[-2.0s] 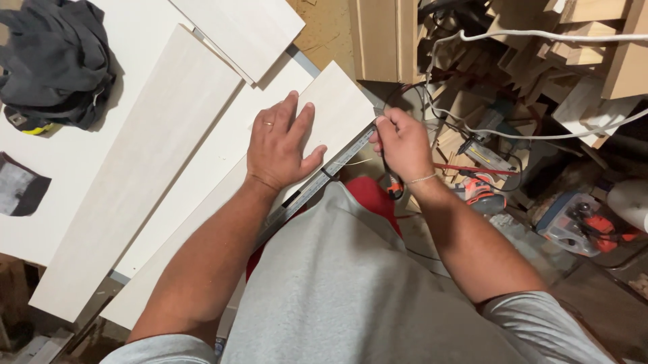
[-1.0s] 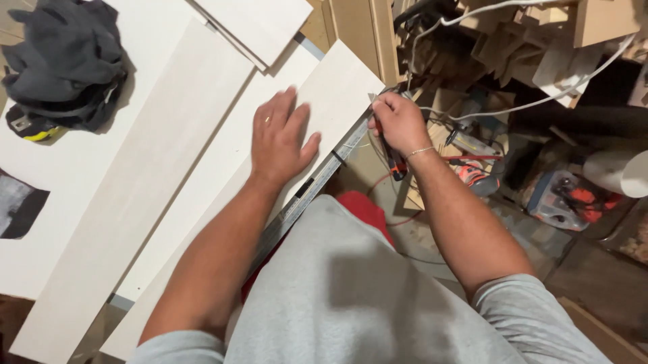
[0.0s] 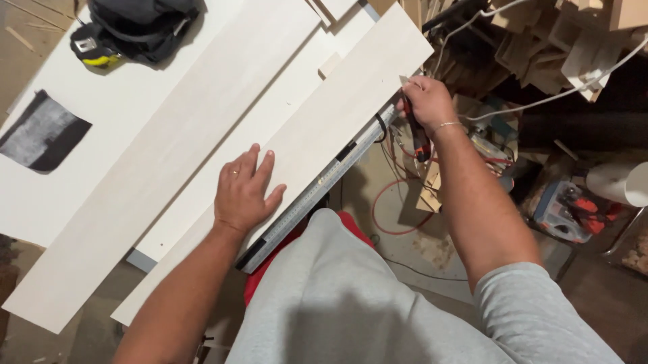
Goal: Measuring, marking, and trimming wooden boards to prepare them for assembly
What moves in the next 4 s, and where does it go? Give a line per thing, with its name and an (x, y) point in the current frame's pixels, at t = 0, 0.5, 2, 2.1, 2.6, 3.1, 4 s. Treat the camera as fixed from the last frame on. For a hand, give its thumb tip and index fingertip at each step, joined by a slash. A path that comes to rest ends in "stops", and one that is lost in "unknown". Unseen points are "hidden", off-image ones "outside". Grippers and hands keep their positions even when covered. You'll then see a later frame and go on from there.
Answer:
red and black utility knife: (415, 126) (393, 154) (307, 241) (300, 250) (301, 249) (311, 244) (285, 275)
left hand: (282, 184)/(270, 154) (281, 186)/(272, 157) (274, 181)/(267, 153) (274, 181)/(266, 152) (230, 241)/(221, 215) (235, 251)/(228, 224) (227, 245)/(229, 220)
right hand: (405, 88)/(403, 100) (378, 113)/(378, 122) (296, 202)/(295, 214) (288, 210)/(288, 224) (284, 217)/(281, 220) (297, 208)/(295, 219) (273, 241)/(270, 253)

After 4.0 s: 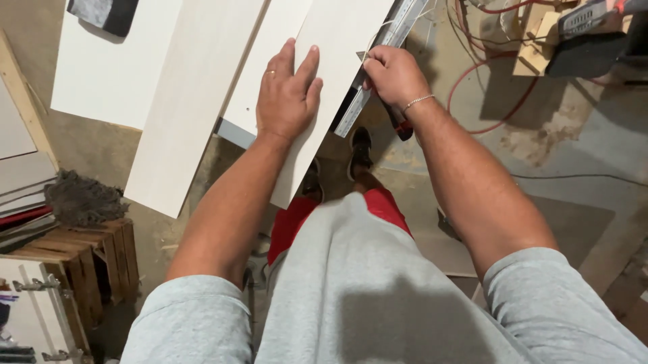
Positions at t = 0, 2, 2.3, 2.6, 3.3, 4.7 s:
red and black utility knife: (391, 104) hidden (402, 251) (426, 237) (471, 143) outside
left hand: (318, 78)/(314, 47) (324, 78)/(310, 68) (341, 99)/(317, 47) (345, 107)/(321, 55) (345, 99)/(319, 42) (341, 18)/(310, 1)
right hand: (370, 64)/(369, 78) (292, 237)/(286, 236) (395, 216)/(396, 220) (417, 216)/(411, 219) (466, 110)/(457, 115) outside

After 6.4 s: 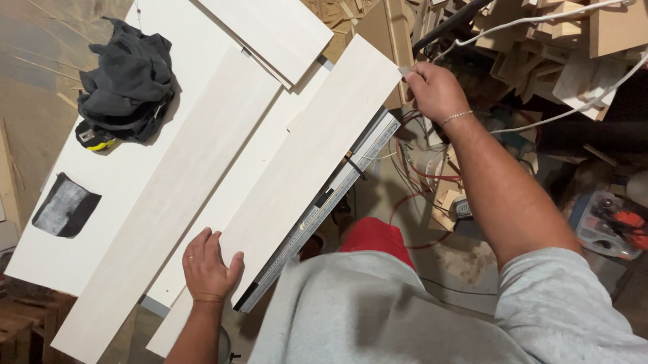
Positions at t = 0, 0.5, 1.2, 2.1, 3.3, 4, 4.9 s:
red and black utility knife: (425, 94) (424, 85) (439, 120) (434, 124) (428, 94) (427, 92) (426, 111)
right hand: (411, 75)/(409, 90) (421, 64)/(422, 42) (433, 76)/(441, 92) (435, 90)/(430, 69) (413, 73)/(409, 81) (414, 75)/(409, 82) (403, 85)/(402, 97)

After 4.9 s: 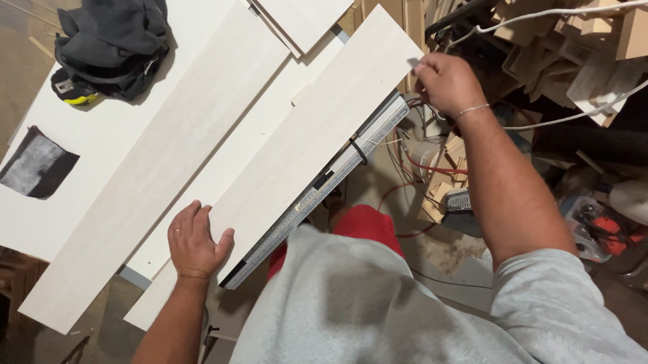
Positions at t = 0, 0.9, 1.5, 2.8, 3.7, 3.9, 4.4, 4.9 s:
red and black utility knife: (439, 99) (424, 114) (416, 120) (366, 173) (267, 266) (286, 256) (246, 287) (249, 284)
left hand: (229, 228)/(208, 208) (233, 229)/(209, 209) (232, 228)/(208, 208) (232, 228)/(207, 207) (227, 230)/(205, 210) (210, 250)/(191, 227) (192, 270)/(174, 250) (188, 271)/(174, 252)
right hand: (418, 68)/(416, 82) (405, 84)/(401, 93) (398, 89)/(394, 97) (344, 148)/(343, 152) (251, 249)/(256, 243) (266, 234)/(271, 228) (229, 276)/(234, 268) (239, 271)/(244, 278)

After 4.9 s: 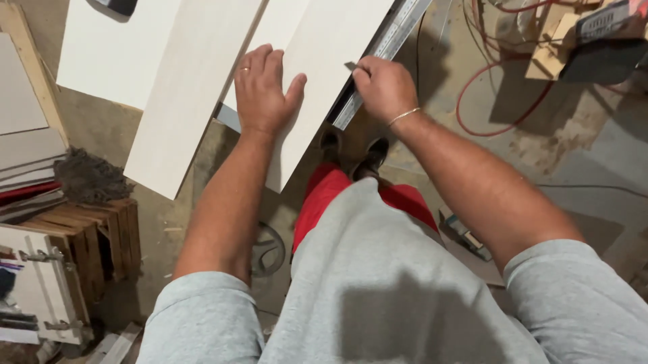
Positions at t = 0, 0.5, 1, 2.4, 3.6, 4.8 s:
red and black utility knife: (373, 91) (323, 167) (306, 189) (381, 236) (336, 92) (331, 97)
long whitewashed wooden board: (349, 20) (349, 20) (349, 20) (349, 20) (352, 35) outside
left hand: (300, 76)/(280, 55) (300, 76)/(280, 56) (297, 77)/(277, 60) (309, 103)/(293, 74) (283, 194)/(281, 199) (288, 182)/(290, 178)
right hand: (360, 73)/(365, 85) (311, 153)/(314, 157) (293, 177)/(297, 183) (361, 230)/(372, 229) (331, 96)/(325, 73) (336, 107)/(323, 78)

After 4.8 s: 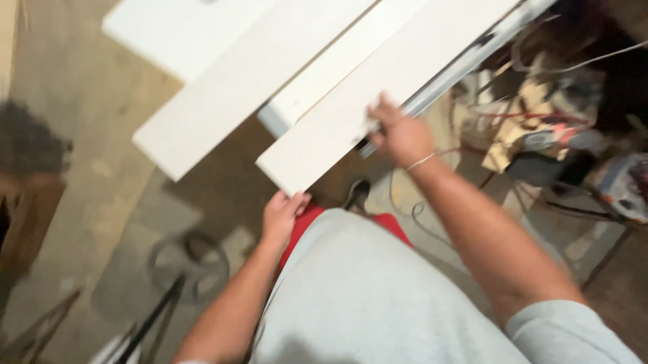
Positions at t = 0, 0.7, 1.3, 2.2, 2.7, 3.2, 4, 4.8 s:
red and black utility knife: (373, 127) (472, 141) (496, 63) outside outside outside outside outside
long whitewashed wooden board: (415, 61) (400, 62) (423, 35) (418, 50) (418, 50) (418, 50) (418, 50) (434, 42)
left hand: (300, 194)/(301, 191) (291, 181)/(271, 181) (407, 84)/(395, 43) (422, 85)/(407, 34) (421, 87)/(414, 31) (424, 89)/(417, 32) (422, 91)/(408, 40) (460, 66)/(440, 8)
right hand: (375, 137)/(371, 110) (458, 142)/(452, 142) (480, 71)/(474, 41) outside outside outside outside outside

